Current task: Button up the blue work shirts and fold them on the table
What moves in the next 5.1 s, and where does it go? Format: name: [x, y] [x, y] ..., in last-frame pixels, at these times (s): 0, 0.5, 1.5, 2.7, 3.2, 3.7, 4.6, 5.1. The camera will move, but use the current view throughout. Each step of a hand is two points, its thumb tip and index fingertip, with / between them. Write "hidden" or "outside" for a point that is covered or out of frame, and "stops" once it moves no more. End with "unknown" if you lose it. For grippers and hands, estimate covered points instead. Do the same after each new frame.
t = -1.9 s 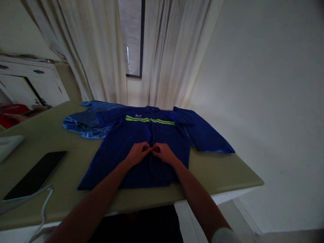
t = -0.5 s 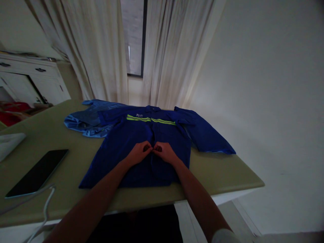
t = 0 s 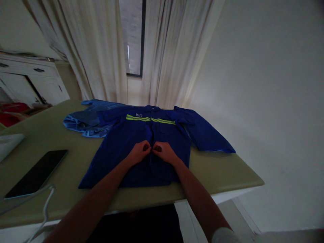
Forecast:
dark blue work shirt with neon stripes: [145, 142] [145, 142] [145, 142] [146, 146] [147, 146] [146, 146] [147, 154] [147, 164]
left hand: [151, 148]/[149, 149] [152, 147]/[150, 146] [153, 148]/[154, 148] [148, 181]/[153, 177] [149, 182]/[152, 182] [148, 182]/[151, 182] [163, 144]/[161, 136] [158, 155]/[155, 145]
right hand: [152, 151]/[153, 151] [152, 148]/[153, 149] [158, 143]/[157, 138] [178, 161]/[173, 161] [173, 168]/[171, 164] [179, 165]/[178, 159] [147, 198]/[153, 198] [156, 141]/[155, 139]

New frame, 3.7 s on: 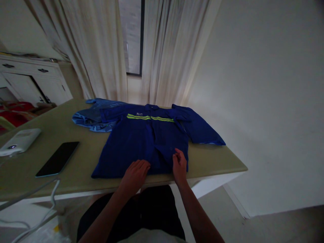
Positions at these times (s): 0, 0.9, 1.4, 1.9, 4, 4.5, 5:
dark blue work shirt with neon stripes: [146, 138] [147, 145] [147, 154] [145, 150] [147, 157] [148, 156] [147, 159]
left hand: [148, 167]/[150, 167] [161, 137]/[160, 131] [157, 146]/[154, 139] [133, 115]/[134, 113] [99, 115]/[97, 119] [113, 105]/[112, 105] [130, 133]/[129, 128]
right hand: [175, 154]/[174, 149] [148, 178]/[152, 179] [155, 135]/[154, 133] [166, 118]/[164, 115] [124, 119]/[126, 116] [121, 117]/[118, 119] [139, 123]/[141, 120]

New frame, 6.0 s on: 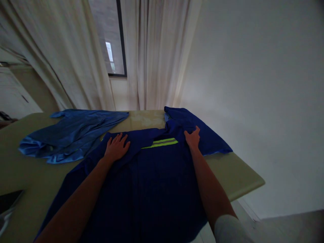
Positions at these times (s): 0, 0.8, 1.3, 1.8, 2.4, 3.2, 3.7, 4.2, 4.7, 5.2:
dark blue work shirt with neon stripes: [142, 182] [137, 179] [141, 178] [144, 179] [143, 181] [142, 180] [137, 175] [137, 178] [138, 189] [135, 194]
left hand: [129, 142]/[126, 135] [162, 131]/[160, 129] [163, 134]/[166, 132] [162, 135]/[166, 132] [161, 136]/[165, 133] [171, 141]/[174, 136] unknown
right hand: [187, 130]/[197, 127] [202, 133]/[207, 129] [205, 125]/[200, 126] [192, 121]/[195, 120] [189, 121]/[188, 121] [191, 129]/[194, 127] [164, 152]/[159, 136] [172, 148]/[166, 141] [165, 155]/[162, 148] [222, 206]/[223, 198]

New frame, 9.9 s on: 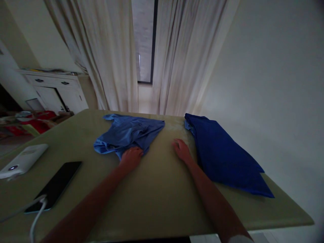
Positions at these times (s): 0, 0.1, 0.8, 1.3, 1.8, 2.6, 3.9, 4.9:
dark blue work shirt with neon stripes: [223, 154] [223, 154] [228, 153] [234, 145] [226, 146] [228, 149] stops
light blue work shirt: [129, 134] [139, 141] [142, 147] [141, 146] [141, 148] [149, 159] [158, 167] [191, 155]
left hand: [141, 153]/[143, 154] [149, 163]/[150, 163] [150, 169]/[152, 164] [150, 170]/[153, 164] [150, 168]/[152, 166] [137, 158]/[137, 156] [130, 153]/[128, 150] [133, 155]/[132, 149]
right hand: [174, 143]/[174, 139] [180, 142]/[182, 137] [198, 151]/[209, 144] [225, 141]/[219, 135] [207, 147]/[207, 140] [175, 157]/[170, 157] [180, 150]/[182, 144] [230, 106]/[213, 107]

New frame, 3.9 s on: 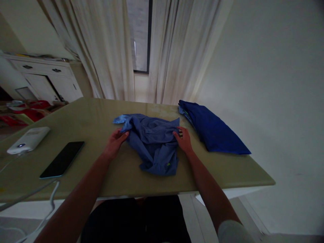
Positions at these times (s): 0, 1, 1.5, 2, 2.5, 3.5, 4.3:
light blue work shirt: [153, 140] [175, 119] [211, 80] [195, 94] [167, 119] [150, 161] [146, 159]
left hand: [129, 133]/[126, 131] [131, 132]/[130, 128] [173, 128]/[160, 111] [165, 129]/[168, 118] [114, 103]/[115, 100] [130, 122]/[132, 123] [150, 130]/[152, 129]
right hand: [174, 132]/[176, 127] [214, 86]/[201, 88] unknown

